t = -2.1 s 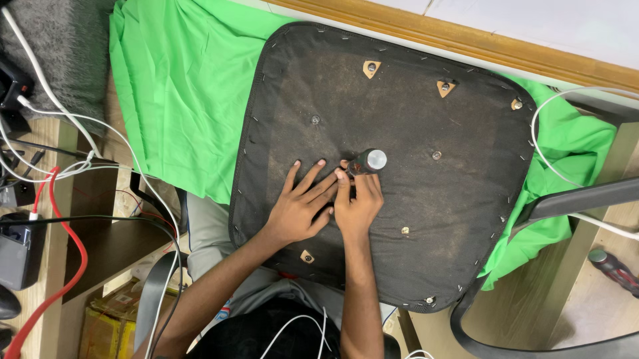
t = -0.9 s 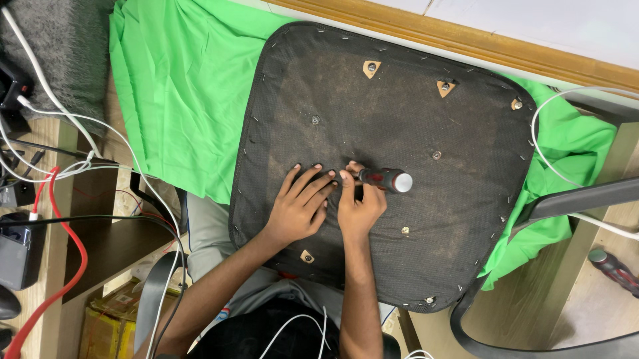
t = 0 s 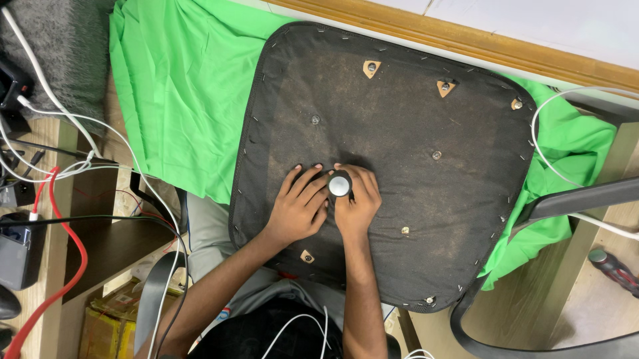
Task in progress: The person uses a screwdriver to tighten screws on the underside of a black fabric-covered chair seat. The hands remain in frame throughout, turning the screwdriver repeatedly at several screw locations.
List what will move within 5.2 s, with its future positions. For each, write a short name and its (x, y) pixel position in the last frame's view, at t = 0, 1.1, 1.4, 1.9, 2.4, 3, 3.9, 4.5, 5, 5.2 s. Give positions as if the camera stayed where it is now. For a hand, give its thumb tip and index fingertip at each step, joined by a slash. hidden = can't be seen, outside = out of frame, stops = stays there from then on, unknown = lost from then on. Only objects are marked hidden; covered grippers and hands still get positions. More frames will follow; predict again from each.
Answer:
red and black screwdriver with silver cap: (339, 183) (395, 196) (448, 205) (501, 197) (495, 165) (504, 171) (476, 152) (459, 141) (489, 161) (476, 165)
left hand: (323, 201)/(327, 187) (335, 211)/(340, 182) (338, 211)/(345, 176) (338, 209)/(343, 170) stops
right hand: (338, 173)/(338, 169) (355, 170)/(356, 170) (401, 166)/(402, 165) (449, 159)/(450, 159) (440, 146)/(448, 155) (446, 155)/(444, 151) (441, 148)/(443, 154) (440, 154)/(441, 151) (445, 153)/(446, 150) (440, 153)/(442, 152)

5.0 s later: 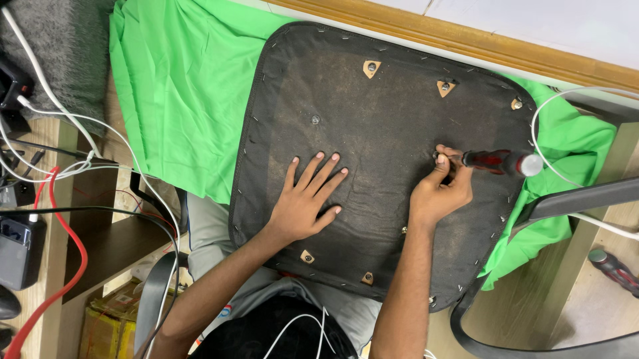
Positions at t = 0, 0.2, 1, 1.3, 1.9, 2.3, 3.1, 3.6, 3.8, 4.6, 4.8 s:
red and black screwdriver with silver cap: (491, 162) (478, 165) (495, 166) (486, 157) (454, 153) (477, 161) (496, 158) (487, 157) (504, 153) (509, 154) (496, 158)

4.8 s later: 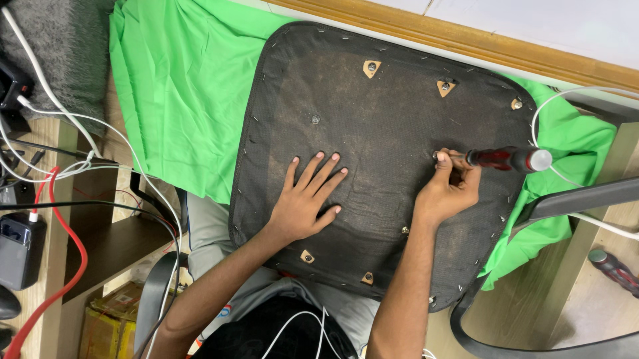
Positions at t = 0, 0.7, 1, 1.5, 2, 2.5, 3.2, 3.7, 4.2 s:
red and black screwdriver with silver cap: (496, 159) (501, 162) (502, 167) (504, 158) (495, 154) (495, 150) (470, 141) (473, 160) (504, 175)

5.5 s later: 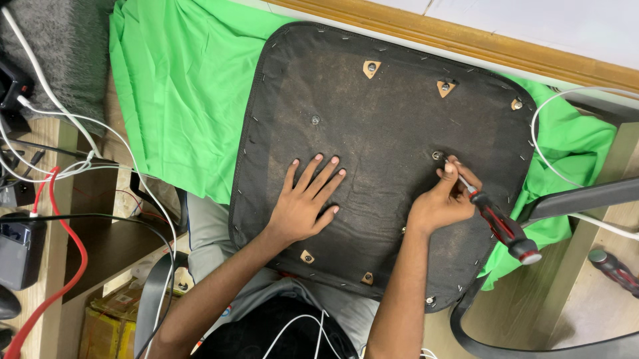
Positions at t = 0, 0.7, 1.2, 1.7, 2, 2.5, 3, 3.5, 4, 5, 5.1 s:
red and black screwdriver with silver cap: (493, 215) (491, 226) (477, 216) (474, 225) (449, 215) (390, 196) (354, 183) (357, 173) (359, 177) (353, 165) (359, 170)
right hand: (453, 163)/(453, 165) (455, 177)/(451, 172) (449, 170)/(450, 167) (444, 178)/(442, 175) (400, 181)/(397, 178) (350, 175)/(350, 174) (338, 172)/(338, 171) (342, 172)/(345, 169) (339, 172)/(344, 170) (346, 175)/(343, 166) (350, 176)/(345, 167)

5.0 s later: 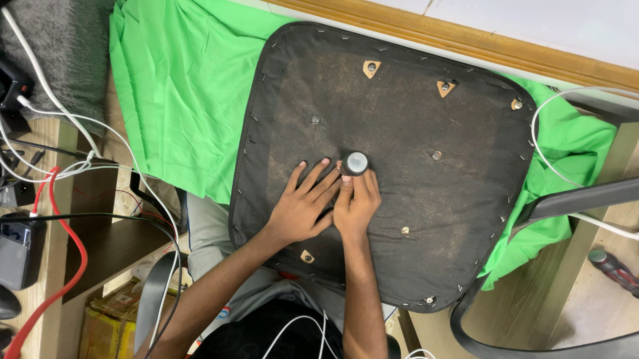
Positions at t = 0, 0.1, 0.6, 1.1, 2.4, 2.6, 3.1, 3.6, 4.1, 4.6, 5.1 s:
red and black screwdriver with silver cap: (353, 165) (359, 169) (352, 160) (338, 191) (372, 179) (367, 183) (380, 167) (365, 173) (372, 173) (365, 159) (372, 167)
right hand: (346, 174)/(343, 165) (350, 175)/(345, 166) (343, 172)/(341, 164) (332, 172)/(334, 167) (349, 175)/(345, 169) (344, 174)/(348, 172) (347, 170)/(347, 168) (340, 171)/(348, 168) (349, 174)/(343, 167) stops

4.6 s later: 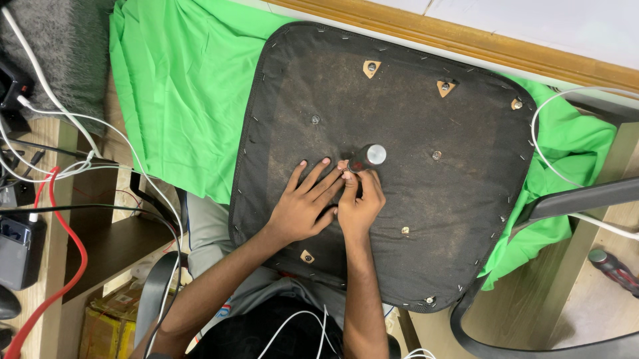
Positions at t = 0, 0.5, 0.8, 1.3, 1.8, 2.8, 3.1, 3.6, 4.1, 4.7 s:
red and black screwdriver with silver cap: (365, 159) (372, 166) (367, 173) (365, 168) (340, 168) (360, 174) (365, 171) (360, 156) (337, 176) (363, 185)

